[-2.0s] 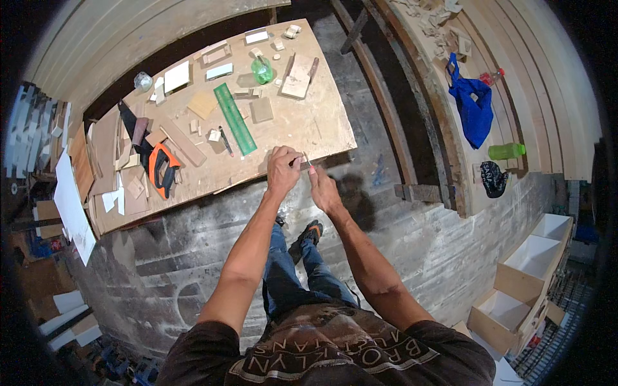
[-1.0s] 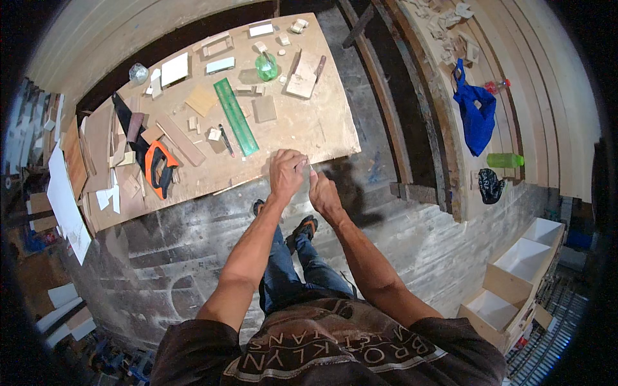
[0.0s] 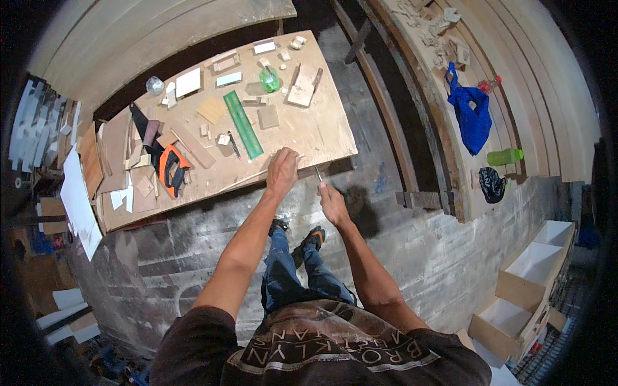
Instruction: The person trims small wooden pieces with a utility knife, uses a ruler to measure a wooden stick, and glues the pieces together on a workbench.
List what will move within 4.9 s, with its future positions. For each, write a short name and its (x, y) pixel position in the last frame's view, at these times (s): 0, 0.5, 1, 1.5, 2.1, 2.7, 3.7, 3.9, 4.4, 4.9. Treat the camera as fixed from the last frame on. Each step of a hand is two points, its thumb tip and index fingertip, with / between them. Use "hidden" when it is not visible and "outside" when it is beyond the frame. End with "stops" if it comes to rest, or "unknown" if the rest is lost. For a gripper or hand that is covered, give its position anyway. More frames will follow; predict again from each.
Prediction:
red utility knife: (321, 179) (312, 166) (313, 172) (310, 172) (312, 171) (312, 172) (314, 170) (306, 158) (289, 142) (284, 139)
long thin wooden stick: (263, 174) (250, 192) (255, 196) (257, 194) (256, 182) (255, 182) (258, 179) (268, 194) (245, 182) (321, 141)
left hand: (298, 158)/(297, 157) (285, 154)/(286, 151) (293, 160)/(295, 158) (292, 159)/(294, 160) (298, 164)/(302, 161) (298, 166)/(300, 163) (295, 158)/(302, 146) (276, 148)/(276, 128) (226, 134)/(224, 118) (274, 145)/(273, 138)
right hand: (322, 183)/(321, 191) (314, 168)/(313, 177) (314, 173)/(311, 183) (312, 172)/(310, 181) (312, 171)/(313, 181) (312, 172)/(313, 180) (313, 169)/(318, 176) (305, 164)/(315, 165) (296, 149)/(294, 128) (292, 142)/(290, 141)

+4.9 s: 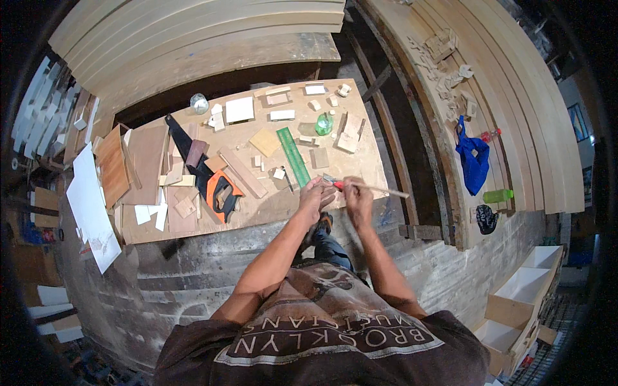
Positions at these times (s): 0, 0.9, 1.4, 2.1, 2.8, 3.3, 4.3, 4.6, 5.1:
long thin wooden stick: (367, 186) (315, 116) (306, 118) (304, 120) (307, 120) stops
left hand: (324, 185)/(320, 177) (301, 165)/(305, 147) (298, 160)/(299, 148) (296, 156)/(300, 148) (295, 144)/(295, 137) (300, 141)/(299, 138) stops
right hand: (347, 186)/(345, 184) (309, 124)/(309, 125) (302, 125)/(306, 126) (301, 129)/(303, 128) (302, 128)/(306, 129) (303, 129)/(305, 129) (321, 145)/(323, 146) stops

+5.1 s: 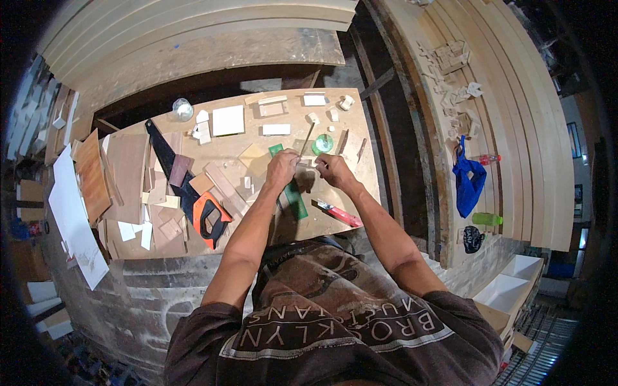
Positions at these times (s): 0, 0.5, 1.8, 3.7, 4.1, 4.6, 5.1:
red utility knife: (338, 214) (338, 214) (338, 214) (332, 233) stops
long thin wooden stick: (306, 141) (320, 139) (306, 186) (290, 230) stops
left hand: (298, 158)/(298, 158) (299, 161)/(300, 160) (305, 186)/(307, 185) (324, 220)/(325, 217) (324, 220)/(326, 218) stops
right hand: (317, 164)/(318, 163) (307, 167)/(304, 161) (309, 195)/(305, 191) (331, 242)/(333, 237) (330, 246)/(333, 238) (327, 238)/(332, 237) (332, 238)/(332, 239)

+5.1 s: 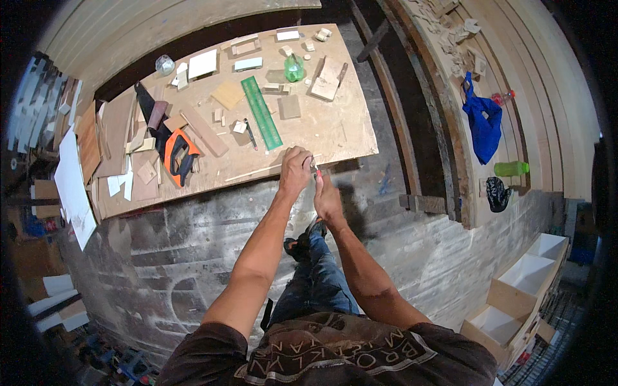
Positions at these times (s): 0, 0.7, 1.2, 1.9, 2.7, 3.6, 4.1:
red utility knife: (317, 174) (321, 173) (330, 153) (320, 174) stops
right hand: (318, 176)/(321, 181) (321, 171)/(323, 180) (328, 157)/(327, 171) (321, 176)/(321, 183) (321, 178)/(320, 180) (319, 174)/(321, 181) (318, 173)/(319, 180)

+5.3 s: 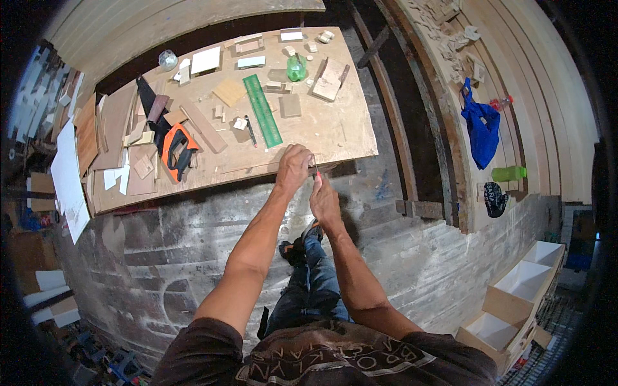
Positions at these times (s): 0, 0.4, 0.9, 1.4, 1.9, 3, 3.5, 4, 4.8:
red utility knife: (317, 175) (318, 168) (318, 175) (318, 172) (317, 165) (328, 167) (323, 174) (320, 177) (314, 173)
right hand: (318, 177)/(318, 185) (316, 171)/(319, 178) (317, 177)/(318, 183) (315, 176)/(321, 177) (315, 171)/(322, 169) (328, 170)/(324, 177) (323, 177)/(322, 181) (320, 178)/(320, 182) (311, 174)/(318, 179)

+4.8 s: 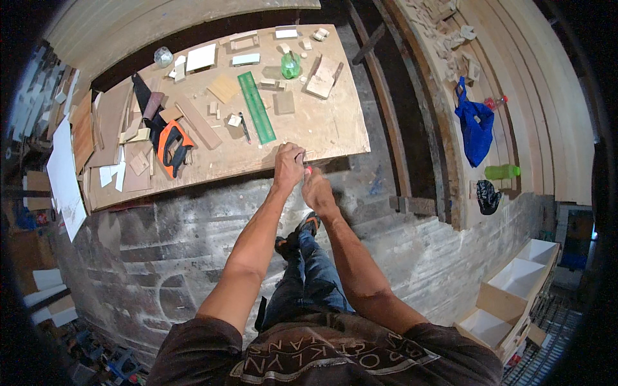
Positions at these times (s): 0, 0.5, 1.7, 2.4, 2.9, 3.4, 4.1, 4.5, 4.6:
red utility knife: (308, 169) (322, 145) (340, 116) (340, 116) (340, 116) (321, 120) (361, 192) (355, 185) (363, 177)
long thin wooden stick: (259, 163) (261, 166) (228, 166) (234, 160) stops
short wooden stick piece: hidden hidden (299, 162) (293, 106) (300, 122) (281, 159) (345, 172) hidden hidden
left hand: (301, 155)/(304, 152) (299, 153)/(300, 151) (290, 171)/(291, 172) (272, 126)/(274, 122) (298, 118)/(301, 122) (283, 153)/(284, 154) (344, 169)/(349, 170) (326, 168)/(333, 169) (332, 172)/(338, 173)
right hand: (305, 170)/(312, 175) (320, 150)/(323, 155) (303, 167)/(301, 166) (295, 109)/(295, 101) (301, 123)/(306, 118) (326, 140)/(327, 128) (357, 181)/(354, 175) (346, 170)/(349, 164) (350, 163)/(354, 159)

